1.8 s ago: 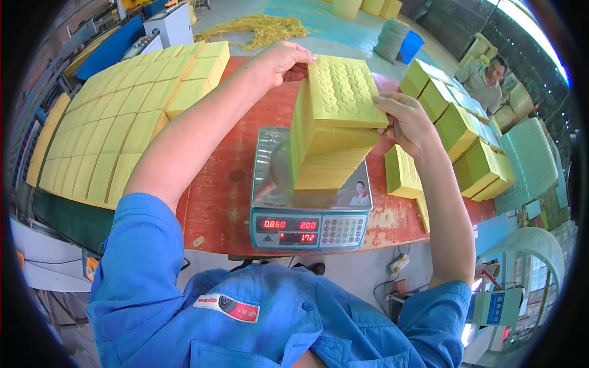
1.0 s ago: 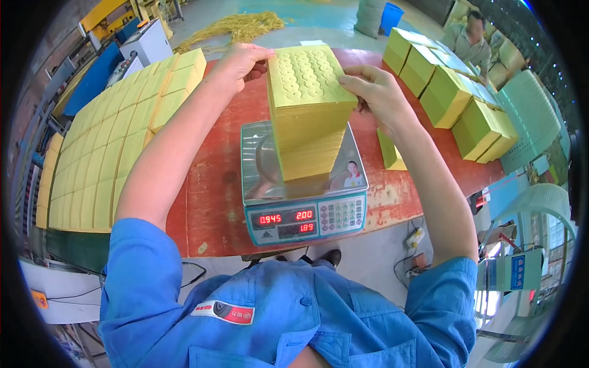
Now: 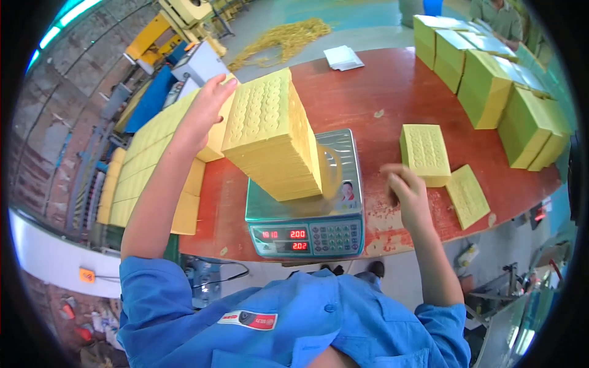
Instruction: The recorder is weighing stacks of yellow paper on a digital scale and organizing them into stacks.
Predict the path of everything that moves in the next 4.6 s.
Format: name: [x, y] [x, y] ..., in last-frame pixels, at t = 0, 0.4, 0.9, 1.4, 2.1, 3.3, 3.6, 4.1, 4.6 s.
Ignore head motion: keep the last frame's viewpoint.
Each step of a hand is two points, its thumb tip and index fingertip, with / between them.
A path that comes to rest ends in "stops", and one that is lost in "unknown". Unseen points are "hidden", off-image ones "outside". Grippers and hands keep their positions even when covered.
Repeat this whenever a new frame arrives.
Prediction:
thin bundle of yellow embossed paper: [259, 110] [244, 114] [272, 108] [266, 103] [302, 112] [418, 138] [425, 148] [419, 146] [419, 146]
left hand: [233, 81]/[225, 79] [244, 90]/[222, 92] [255, 110]/[237, 103] [253, 110]/[247, 97] [194, 89]/[165, 51] [402, 132]/[405, 137] [410, 153]/[407, 157] [413, 204]/[410, 190] [195, 175]/[193, 169]
right hand: [391, 177]/[383, 173] [383, 221]/[375, 220] [307, 123]/[299, 127] [286, 98]/[296, 105] [373, 164]/[375, 139] [441, 134]/[434, 129] [444, 146]/[439, 141] [453, 137]/[449, 129] [403, 217]/[400, 213]

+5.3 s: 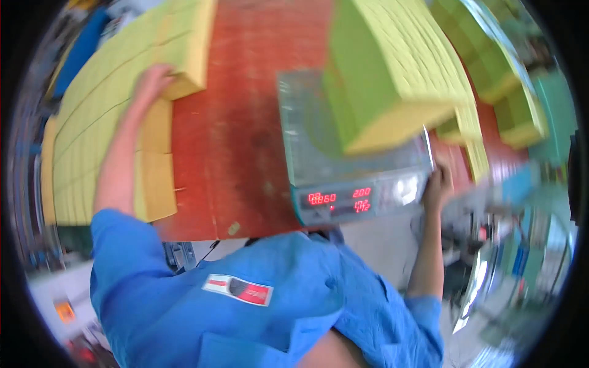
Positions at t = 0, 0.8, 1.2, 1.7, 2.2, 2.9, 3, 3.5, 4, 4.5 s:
thin bundle of yellow embossed paper: [175, 55] [173, 57] [158, 53] [239, 224] [253, 263] [434, 20] [428, 22] [428, 18] outside [458, 44]
left hand: [171, 80]/[170, 72] [177, 75]/[175, 76] [159, 59]/[157, 61] [225, 229]/[222, 225] [189, 241]/[156, 215] outside/[345, 10] [348, 5]/[347, 16] outside/[341, 8] outside outside
right hand: [437, 169]/[436, 162] [437, 167]/[435, 162] [440, 167]/[438, 162] [259, 200]/[238, 202] [284, 232]/[268, 205] [444, 20]/[420, 16] [439, 25]/[418, 20] [464, 22]/[439, 5] [497, 12]/outside [487, 25]/[450, 6]

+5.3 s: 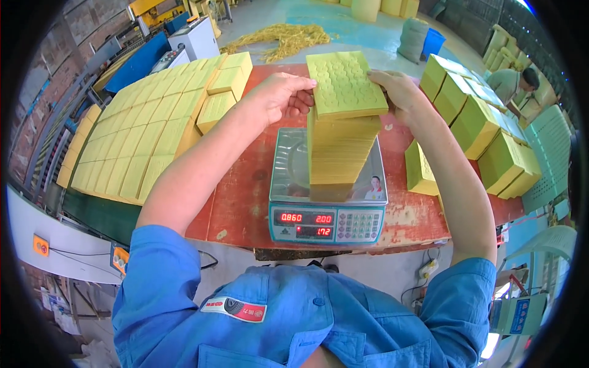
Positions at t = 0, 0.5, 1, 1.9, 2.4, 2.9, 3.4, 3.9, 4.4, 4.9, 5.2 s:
thin bundle of yellow embossed paper: [345, 85] [342, 87] [341, 90] [333, 95] [333, 95] [333, 95] [333, 95] [328, 92] [337, 125] [310, 195] [241, 175]
left hand: [315, 83]/[314, 91] [314, 84]/[313, 93] [313, 86]/[312, 95] [214, 154]/[218, 154] [214, 182]/[218, 180] [238, 147]/[244, 144] [340, 116]/[347, 99] [336, 113]/[337, 108] [338, 145]/[340, 144] [281, 212]/[287, 195] [220, 184]/[225, 175]
right hand: [367, 73]/[362, 80] [365, 83]/[364, 91] [363, 88]/[366, 87] [422, 151]/[413, 150] [495, 288]/[490, 294] [462, 313]/[472, 318] [440, 301]/[424, 286] [430, 279]/[407, 258] [421, 201]/[388, 182] [326, 214]/[319, 189] [294, 222]/[285, 201]

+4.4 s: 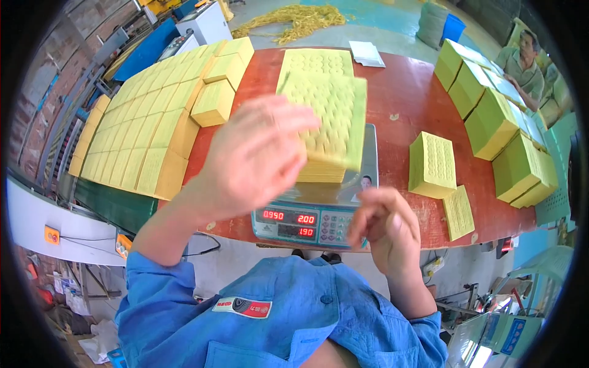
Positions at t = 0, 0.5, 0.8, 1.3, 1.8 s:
thin bundle of yellow embossed paper: [322, 118] [296, 190] [233, 166] [245, 161] [252, 177]
left hand: [293, 152]/[291, 153] [247, 216]/[259, 196] [203, 179]/[210, 170] [216, 181]/[220, 166] [189, 193]/[172, 165]
right hand: [391, 227]/[358, 196] [296, 220]/[291, 192] [268, 223]/[262, 200] [249, 206]/[249, 187] [243, 187]/[235, 175]

